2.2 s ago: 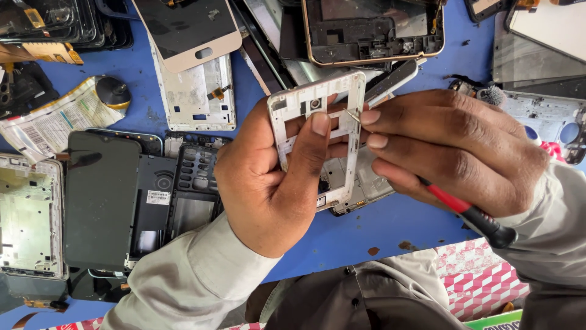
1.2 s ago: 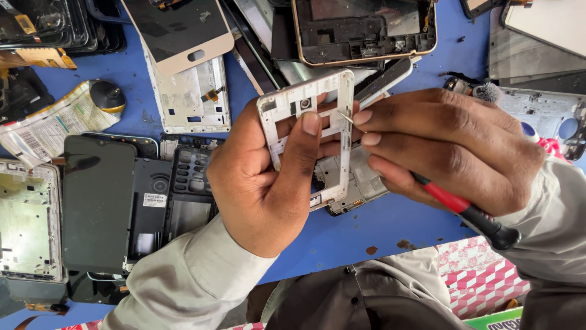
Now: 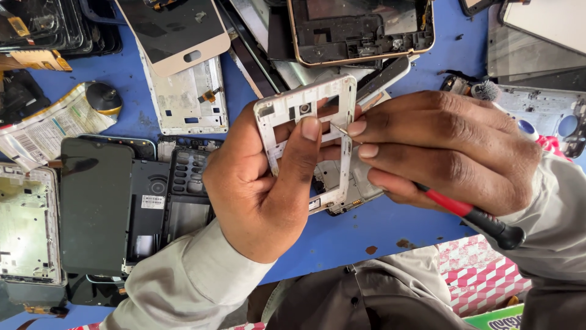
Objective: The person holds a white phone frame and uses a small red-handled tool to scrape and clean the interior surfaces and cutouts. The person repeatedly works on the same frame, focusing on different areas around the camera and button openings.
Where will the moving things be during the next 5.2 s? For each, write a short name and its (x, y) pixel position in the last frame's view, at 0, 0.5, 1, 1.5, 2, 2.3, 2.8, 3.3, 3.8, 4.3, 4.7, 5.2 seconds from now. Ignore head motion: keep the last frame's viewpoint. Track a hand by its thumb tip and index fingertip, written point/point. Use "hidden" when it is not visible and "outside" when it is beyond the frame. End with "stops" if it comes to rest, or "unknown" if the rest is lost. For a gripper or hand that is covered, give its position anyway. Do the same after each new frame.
red and black screwdriver: (431, 193) (428, 194) (427, 190) (436, 191) (434, 192) (432, 192) (411, 186) (431, 202) (439, 199) (433, 200) (437, 200) (440, 199)
right hand: (364, 172)/(373, 150) (362, 173)/(374, 152) (366, 166)/(374, 144) (370, 171)/(382, 139) (362, 171)/(376, 148) (367, 171)/(374, 148) (356, 165)/(363, 137) (368, 174)/(379, 154) (372, 179)/(380, 155) (372, 178)/(383, 157) (369, 174)/(373, 155) (380, 173)/(385, 154)

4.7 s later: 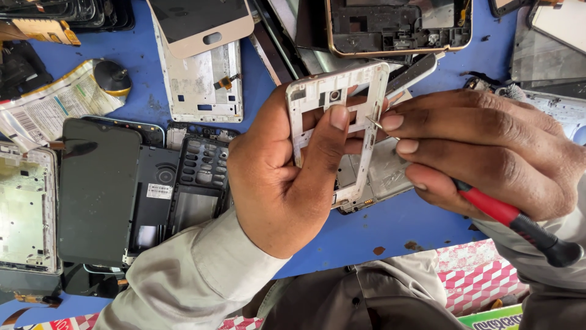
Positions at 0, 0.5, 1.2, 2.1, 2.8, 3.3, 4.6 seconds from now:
red and black screwdriver: (471, 195) (471, 194) (466, 197) (461, 192) (465, 189) (468, 188) (477, 182)
right hand: (393, 166)/(404, 144) (403, 165)/(415, 144) (393, 169)/(409, 145) (386, 165)/(399, 146) (381, 169)/(395, 144) (386, 162)/(400, 140) (396, 161)/(417, 131)

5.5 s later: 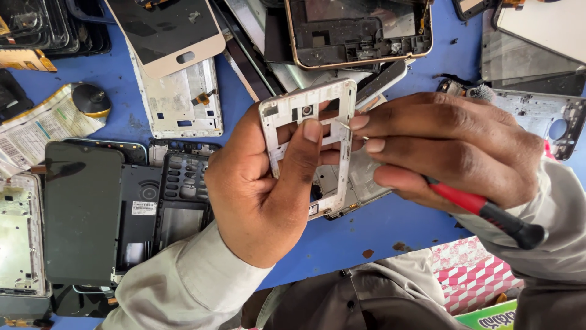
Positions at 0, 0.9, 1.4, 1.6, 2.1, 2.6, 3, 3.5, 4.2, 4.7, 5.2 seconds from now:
red and black screwdriver: (440, 188) (455, 189) (448, 192) (455, 191) (452, 195) (443, 194) (451, 192) (451, 188) (455, 188) (455, 189) (451, 196)
right hand: (368, 176)/(380, 145) (372, 174)/(384, 148) (367, 174)/(382, 145) (376, 178)/(384, 146) (381, 185)/(387, 152) (364, 185)/(377, 145) (372, 193)/(384, 148) (369, 194)/(379, 143) (380, 211)/(390, 147) (369, 190)/(385, 145) (374, 200)/(385, 152)

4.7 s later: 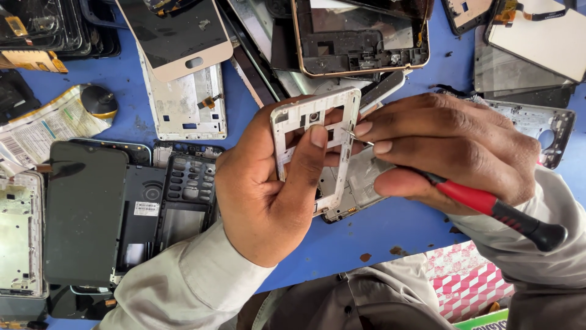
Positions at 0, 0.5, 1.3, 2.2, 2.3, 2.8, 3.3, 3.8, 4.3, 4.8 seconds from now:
white phone frame: (315, 152) (313, 154) (313, 148) (319, 137) (319, 137) (319, 136) (318, 136) (317, 135) stops
red and black screwdriver: (451, 190) (447, 197) (444, 188) (426, 186) stops
left hand: (322, 133)/(325, 117) (318, 133)/(323, 114) (318, 128)/(325, 113) (319, 128)/(311, 125) (318, 130)/(310, 127) (316, 127)/(310, 122) stops
right hand: (369, 191)/(386, 148) (374, 201)/(385, 155) (369, 198)/(385, 144) (358, 162)/(370, 144) (359, 158)/(373, 140) (358, 149)/(371, 136) (360, 150)/(377, 134) (356, 151)/(373, 137) (356, 156)/(374, 135) (358, 147)/(373, 132)

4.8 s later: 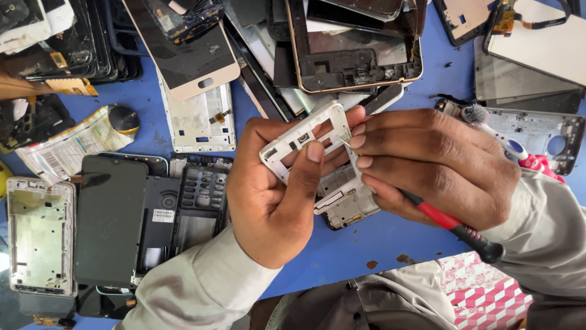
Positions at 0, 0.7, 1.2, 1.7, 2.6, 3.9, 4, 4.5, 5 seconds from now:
red and black screwdriver: (418, 204) (419, 205) (416, 208) (417, 212) (429, 204) (437, 204) (439, 204) (445, 198) (444, 200)
right hand: (357, 169)/(367, 156) (356, 170)/(368, 158) (354, 174)/(367, 161) (354, 180)/(365, 167) (358, 180)/(370, 160) (362, 193)/(374, 165) (363, 197)/(374, 168) (365, 197)/(376, 169) (362, 195)/(372, 166)

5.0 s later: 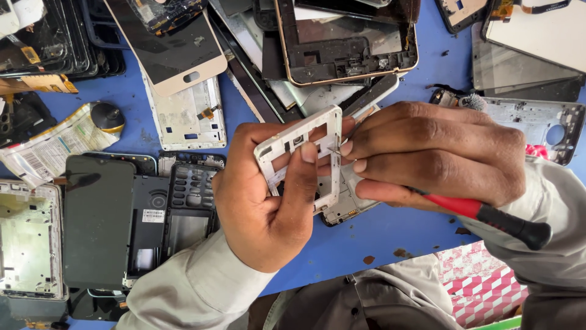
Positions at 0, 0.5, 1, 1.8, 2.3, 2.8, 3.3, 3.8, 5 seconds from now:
red and black screwdriver: (439, 200) (434, 202) (439, 201) (436, 197) (440, 198) (450, 195) (432, 208) (448, 197) (474, 194)
left hand: (307, 147)/(299, 140) (305, 150)/(295, 137) (307, 150)/(296, 140) (308, 147)/(295, 141) (311, 149)/(296, 140) (314, 153)/(302, 142) (309, 151)/(302, 139) (318, 154)/(306, 141) (311, 159)/(302, 147)
right hand: (353, 195)/(363, 166) (353, 197)/(364, 168) (353, 194)/(362, 167) (354, 197)/(364, 164) (356, 200)/(366, 167) (364, 196)/(374, 166) (353, 202)/(364, 174) (361, 190)/(373, 168) (385, 206)/(391, 165)

